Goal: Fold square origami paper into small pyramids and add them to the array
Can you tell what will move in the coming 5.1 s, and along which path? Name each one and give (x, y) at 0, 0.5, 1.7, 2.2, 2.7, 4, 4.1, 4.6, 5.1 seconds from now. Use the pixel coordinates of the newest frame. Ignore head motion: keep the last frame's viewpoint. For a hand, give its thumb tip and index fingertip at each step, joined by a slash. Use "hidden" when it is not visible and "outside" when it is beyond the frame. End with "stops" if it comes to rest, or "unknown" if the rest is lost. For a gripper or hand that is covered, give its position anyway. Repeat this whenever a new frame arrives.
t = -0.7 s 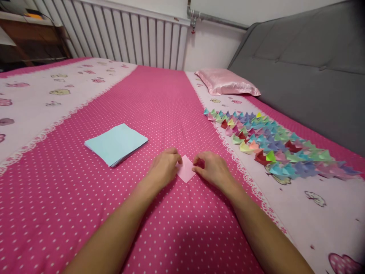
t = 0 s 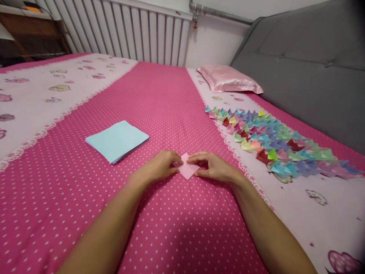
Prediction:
pink origami paper: (188, 167) (188, 167) (186, 166) (187, 166) (187, 166) (187, 153) (187, 153) (188, 155) (188, 157)
left hand: (179, 168)/(182, 171) (178, 165)/(184, 168) (176, 161)/(179, 157) (179, 163)/(181, 158) (172, 163)/(179, 160) (187, 159)/(185, 160) (187, 159)/(185, 160) (180, 159)/(181, 154) (178, 158)/(183, 153)
right hand: (196, 174)/(186, 163) (194, 178)/(187, 160) (192, 164)/(191, 155) (190, 165)/(189, 156) (203, 168)/(190, 161) (191, 156)/(193, 140) (192, 156)/(192, 140) (191, 159)/(190, 152) (194, 159)/(194, 153)

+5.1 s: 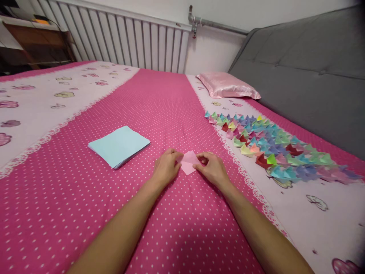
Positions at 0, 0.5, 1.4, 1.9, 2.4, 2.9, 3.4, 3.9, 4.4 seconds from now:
pink origami paper: (189, 161) (188, 162) (188, 161) (188, 163) (188, 162) (187, 161) (188, 150) (188, 150) (184, 152)
left hand: (179, 163)/(184, 157) (177, 163)/(180, 162) (184, 169)/(183, 167) (184, 169)/(174, 170) (183, 169)/(175, 166) (183, 167)/(174, 156) (192, 160)/(191, 156) stops
right hand: (195, 164)/(195, 158) (196, 168)/(192, 165) (189, 171)/(187, 166) (192, 172)/(198, 174) (195, 166)/(204, 173) (193, 165)/(195, 154) (195, 157)/(198, 146) (195, 157)/(192, 148) (193, 158)/(190, 152)

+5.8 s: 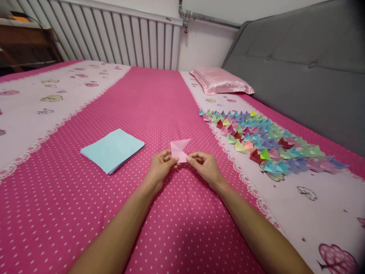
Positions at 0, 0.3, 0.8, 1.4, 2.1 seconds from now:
pink origami paper: (180, 150) (183, 153) (186, 169) (182, 169) (184, 166)
left hand: (183, 158)/(180, 153) (181, 160)/(181, 153) (185, 168)/(187, 159) (187, 164)/(185, 153) (187, 161)/(181, 151)
right hand: (187, 158)/(186, 160) (198, 155)/(195, 145) (191, 168)/(188, 167) (188, 166)/(188, 167) (188, 165)/(187, 159)

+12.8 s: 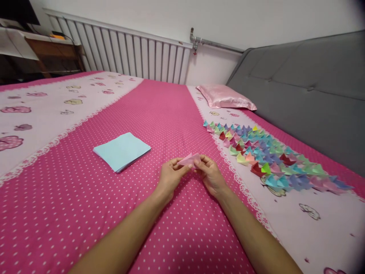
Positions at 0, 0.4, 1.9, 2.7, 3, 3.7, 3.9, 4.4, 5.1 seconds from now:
pink origami paper: (189, 161) (188, 161) (186, 172) (191, 161) (189, 163) (185, 171) (181, 166) (181, 162) (186, 170)
left hand: (195, 164)/(190, 160) (193, 164)/(193, 165) (181, 156)/(186, 164) (192, 162)/(191, 154) (193, 164)/(195, 157) (188, 169)/(191, 158) (181, 167)/(185, 153) (176, 167)/(181, 150) (184, 168)/(191, 156)
right hand: (195, 161)/(195, 159) (193, 163)/(193, 155) (190, 165)/(191, 168) (197, 159)/(195, 160) (195, 159)/(193, 161) (191, 163)/(184, 164) (194, 159)/(188, 162) (191, 162)/(186, 166) (188, 168)/(185, 166)

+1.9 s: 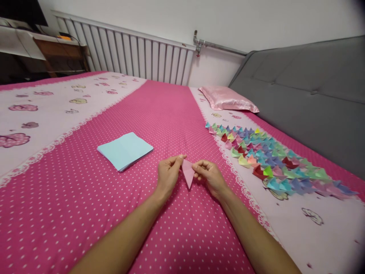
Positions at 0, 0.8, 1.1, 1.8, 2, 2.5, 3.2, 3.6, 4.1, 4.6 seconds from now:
pink origami paper: (188, 172) (194, 161) (192, 163) (188, 171) (184, 166) (184, 163) (188, 170) (191, 168) (192, 167) (193, 173)
left hand: (184, 156)/(188, 164) (195, 163)/(194, 154) (195, 165)/(198, 157) (190, 170)/(193, 159) (183, 167)/(187, 154) (179, 168)/(184, 150) (187, 169)/(193, 157) (195, 170)/(192, 157) (199, 173)/(197, 174) (197, 186)/(192, 192)
right hand: (193, 166)/(193, 169) (200, 159)/(197, 161) (198, 160)/(196, 162) (194, 163)/(187, 164) (197, 160)/(191, 163) (193, 162)/(189, 166) (190, 169)/(187, 166) (192, 166)/(192, 162) (196, 162)/(195, 164) (195, 163)/(194, 168)

